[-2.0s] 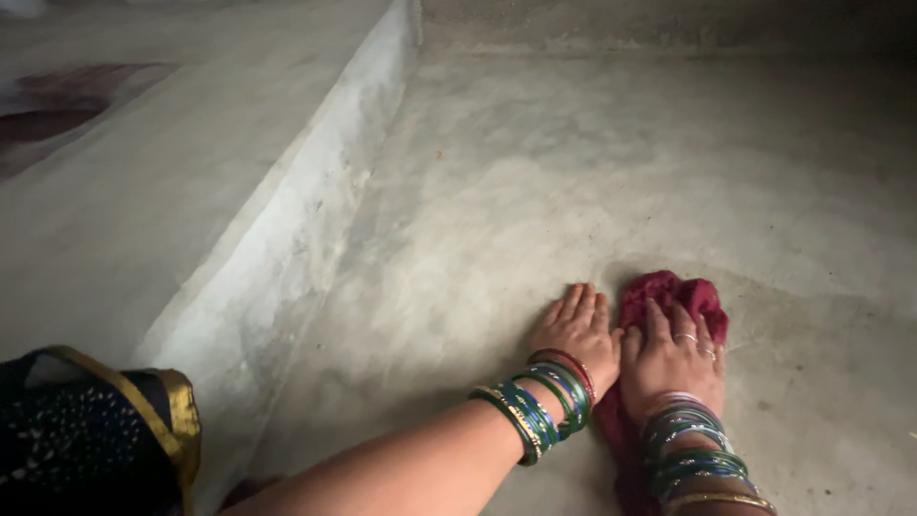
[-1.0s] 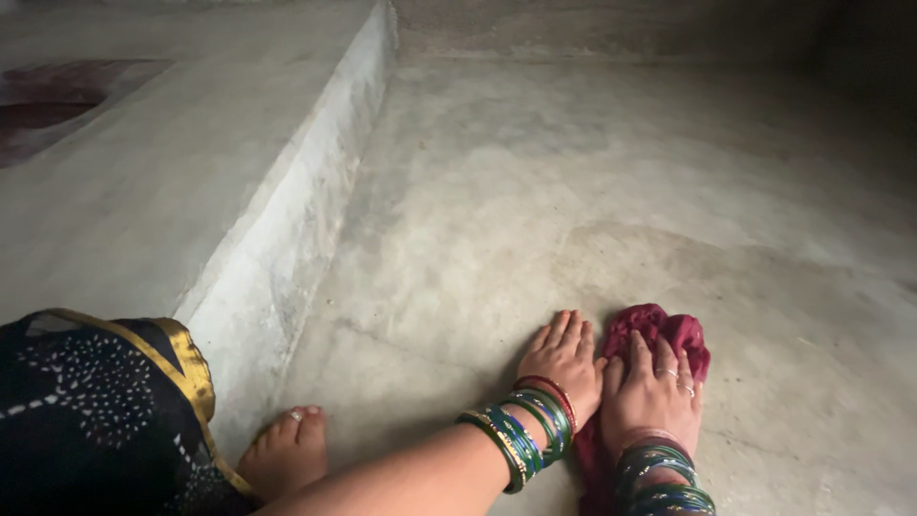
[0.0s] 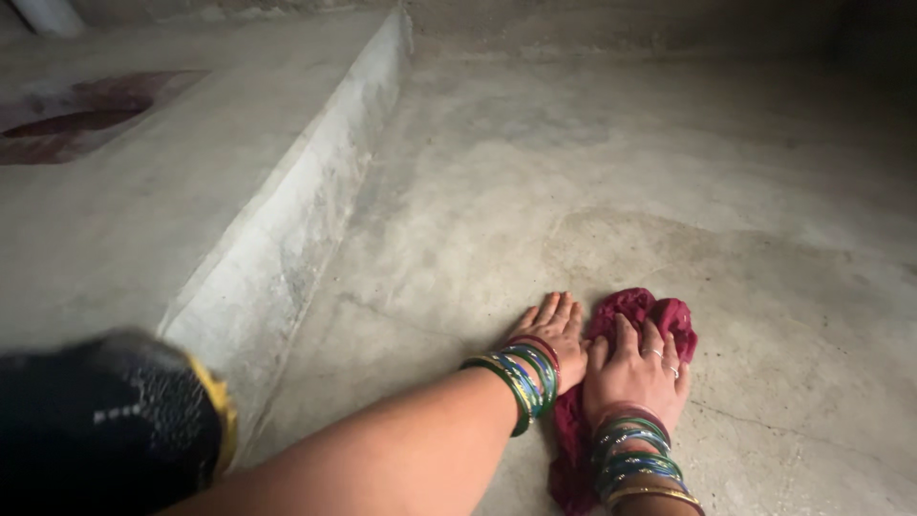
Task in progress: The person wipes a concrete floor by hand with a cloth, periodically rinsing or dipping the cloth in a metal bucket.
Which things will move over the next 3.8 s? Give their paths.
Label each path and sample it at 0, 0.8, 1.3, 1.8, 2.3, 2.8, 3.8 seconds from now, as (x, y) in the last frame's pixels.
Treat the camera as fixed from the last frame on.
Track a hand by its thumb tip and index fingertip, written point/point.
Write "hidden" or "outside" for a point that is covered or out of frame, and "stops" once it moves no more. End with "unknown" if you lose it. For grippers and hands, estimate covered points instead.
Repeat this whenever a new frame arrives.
maroon cloth: (638, 341) (695, 347) (672, 326) (633, 306) (596, 276) (554, 257) (503, 249)
left hand: (587, 341)/(574, 300) (647, 352)/(629, 311) (621, 331)/(607, 298) (587, 311)/(575, 283) (552, 282)/(541, 257) (517, 264)/(506, 242) (469, 257)/(455, 240)
right hand: (601, 338)/(625, 313) (656, 353)/(685, 324) (631, 333)/(660, 306) (595, 308)/(622, 285) (558, 279)/(585, 256) (521, 259)/(543, 236) (477, 255)/(491, 232)

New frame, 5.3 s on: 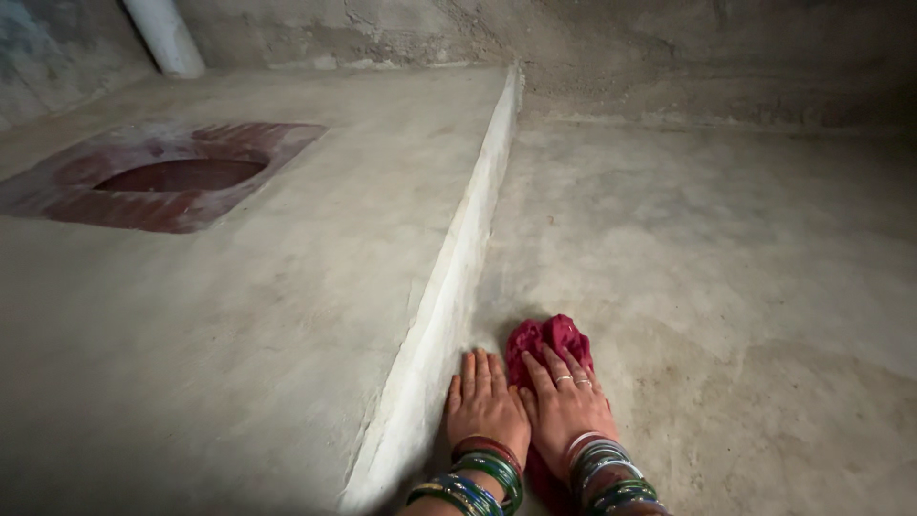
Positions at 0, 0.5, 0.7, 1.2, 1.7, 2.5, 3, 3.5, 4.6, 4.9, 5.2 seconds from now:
maroon cloth: (549, 361) (556, 376) (577, 394) (626, 435) (676, 452) (767, 508) outside outside outside outside outside
left hand: (515, 386)/(490, 352) (517, 396)/(493, 359) (532, 410)/(505, 372) (572, 444)/(549, 397) (616, 456)/(590, 406) (697, 495)/(668, 435) outside/(737, 475) outside/(735, 495) outside outside/(748, 515) outside
right hand: (522, 390)/(528, 346) (527, 401)/(538, 363) (544, 413)/(557, 374) (585, 452)/(606, 406) (634, 467)/(654, 421) (713, 510)/(743, 469) outside outside outside outside outside

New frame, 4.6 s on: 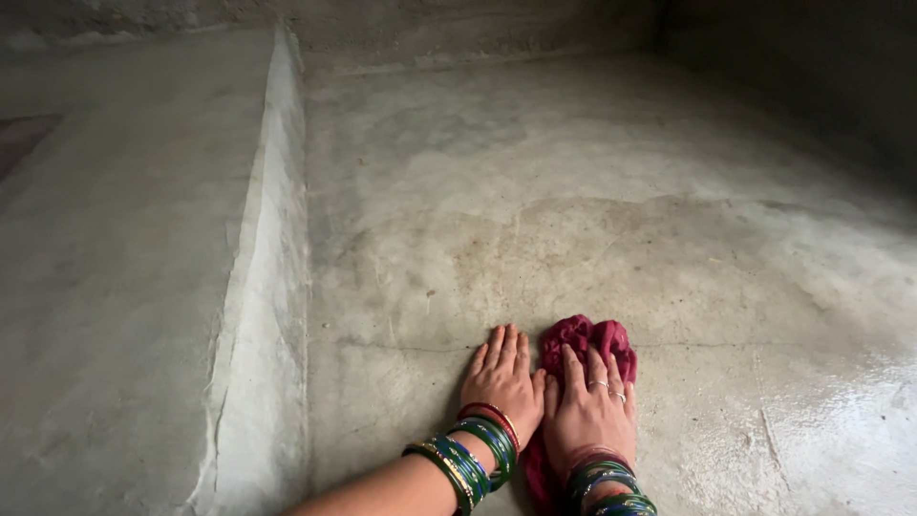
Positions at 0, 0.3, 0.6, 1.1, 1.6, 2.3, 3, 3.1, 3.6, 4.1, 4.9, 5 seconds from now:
maroon cloth: (586, 364) (596, 358) (610, 358) (624, 353) (647, 359) (663, 362) (662, 364) (658, 366) (654, 364) (663, 364) (671, 376) (666, 369)
left hand: (542, 372)/(519, 332) (551, 361)/(529, 323) (567, 363)/(543, 322) (582, 357)/(560, 318) (605, 361)/(581, 319) (622, 365)/(596, 322) (619, 371)/(594, 327) (615, 372)/(589, 330) (612, 371)/(587, 331) (620, 372)/(593, 332) (619, 381)/(599, 341) (613, 375)/(594, 334)
right hand: (550, 376)/(571, 342) (560, 369)/(580, 335) (575, 368)/(594, 335) (590, 363)/(608, 329) (614, 368)/(632, 334) (629, 370)/(648, 337) (626, 375)/(648, 341) (621, 377)/(643, 342) (618, 376)/(639, 342) (628, 375)/(648, 343) (622, 386)/(651, 357) (617, 377)/(646, 351)

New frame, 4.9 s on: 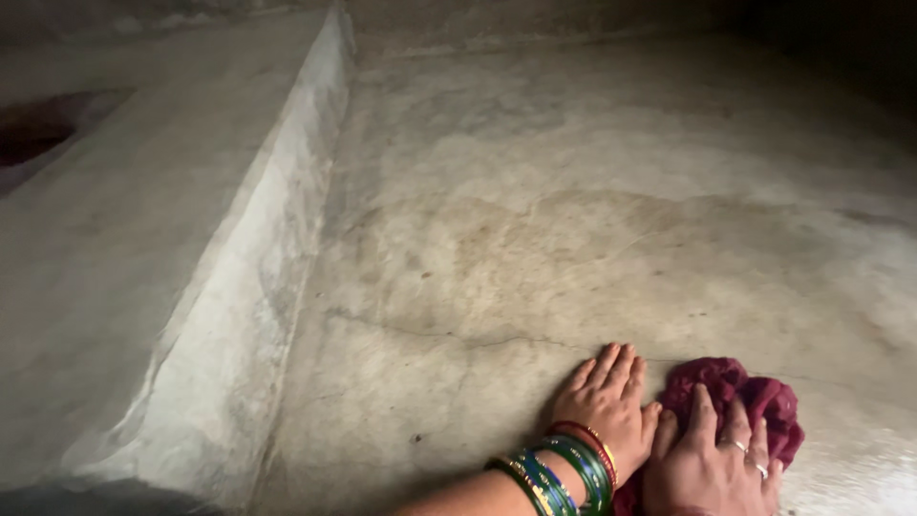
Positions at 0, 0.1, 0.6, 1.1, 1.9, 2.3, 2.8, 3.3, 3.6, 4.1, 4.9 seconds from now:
maroon cloth: (725, 410) (719, 401) (643, 362) (561, 328) (471, 290) (435, 274) (407, 251) (392, 248) (393, 248) (393, 258) (384, 307)
left hand: (655, 408)/(636, 357) (648, 400)/(631, 348) (580, 365)/(558, 320) (510, 338)/(487, 302) (428, 312)/(408, 287) (395, 303)/(377, 279) (370, 284)/(345, 267) (364, 273)/(348, 263) (367, 272)/(351, 265) (370, 284)/(353, 275) (366, 350)/(346, 320)
right hand: (660, 413)/(703, 384) (654, 402)/(696, 376) (589, 367)/(625, 334) (517, 338)/(546, 305) (436, 308)/(456, 276) (402, 294)/(420, 263) (379, 273)/(392, 242) (370, 272)/(377, 241) (372, 271)/(376, 241) (377, 288)/(376, 254) (365, 343)/(365, 304)

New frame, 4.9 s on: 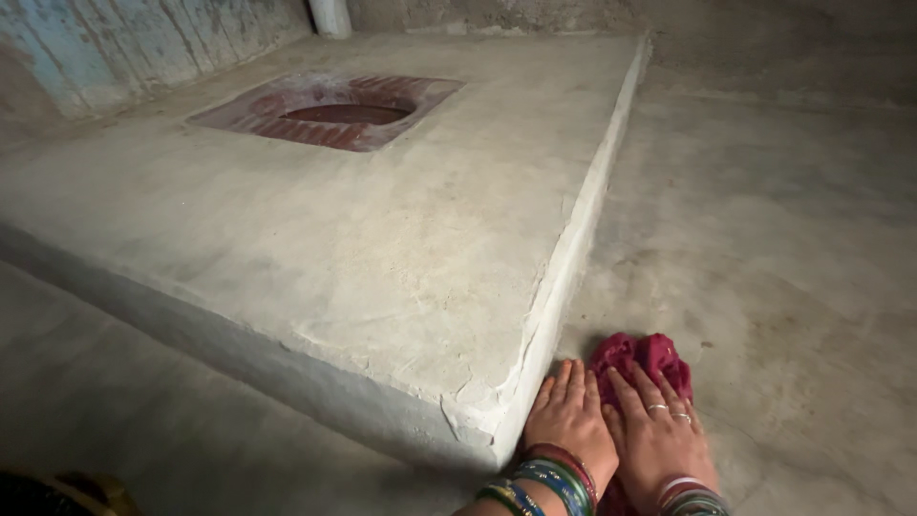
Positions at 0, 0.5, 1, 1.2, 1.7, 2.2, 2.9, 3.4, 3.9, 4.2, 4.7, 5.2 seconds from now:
maroon cloth: (640, 378) (629, 409) (681, 454) (710, 470) (822, 513) outside outside outside outside outside outside hidden
left hand: (603, 417)/(584, 369) (587, 450)/(571, 397) (621, 490)/(616, 432) (646, 498)/(640, 441) outside/(736, 455) outside outside outside outside outside outside outside
right hand: (606, 409)/(614, 363) (593, 445)/(602, 395) (630, 479)/(654, 434) (656, 491)/(684, 449) outside/(797, 480) outside outside outside outside outside outside outside

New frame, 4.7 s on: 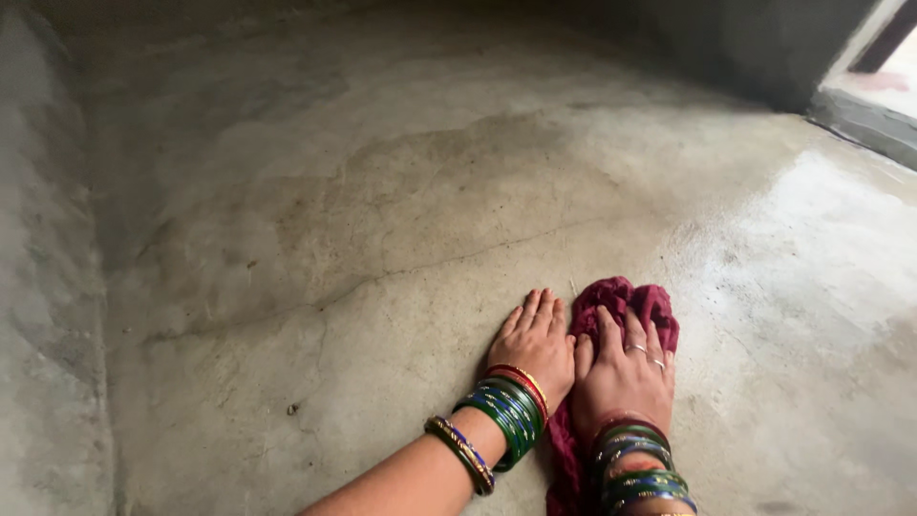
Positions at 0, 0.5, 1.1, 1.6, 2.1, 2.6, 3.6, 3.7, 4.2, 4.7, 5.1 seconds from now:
maroon cloth: (620, 331) (665, 362) (794, 444) (816, 461) (803, 455) (856, 472) outside outside outside outside outside
left hand: (570, 338)/(554, 297) (611, 365)/(589, 321) (724, 441)/(696, 382) (742, 454)/(706, 390) (729, 448)/(700, 388) (773, 461)/(743, 398) outside outside outside outside outside
right hand: (583, 338)/(606, 307) (624, 362)/(650, 330) (744, 442)/(774, 408) (765, 458)/(794, 422) (753, 448)/(784, 415) (799, 461)/(836, 430) outside outside outside outside outside

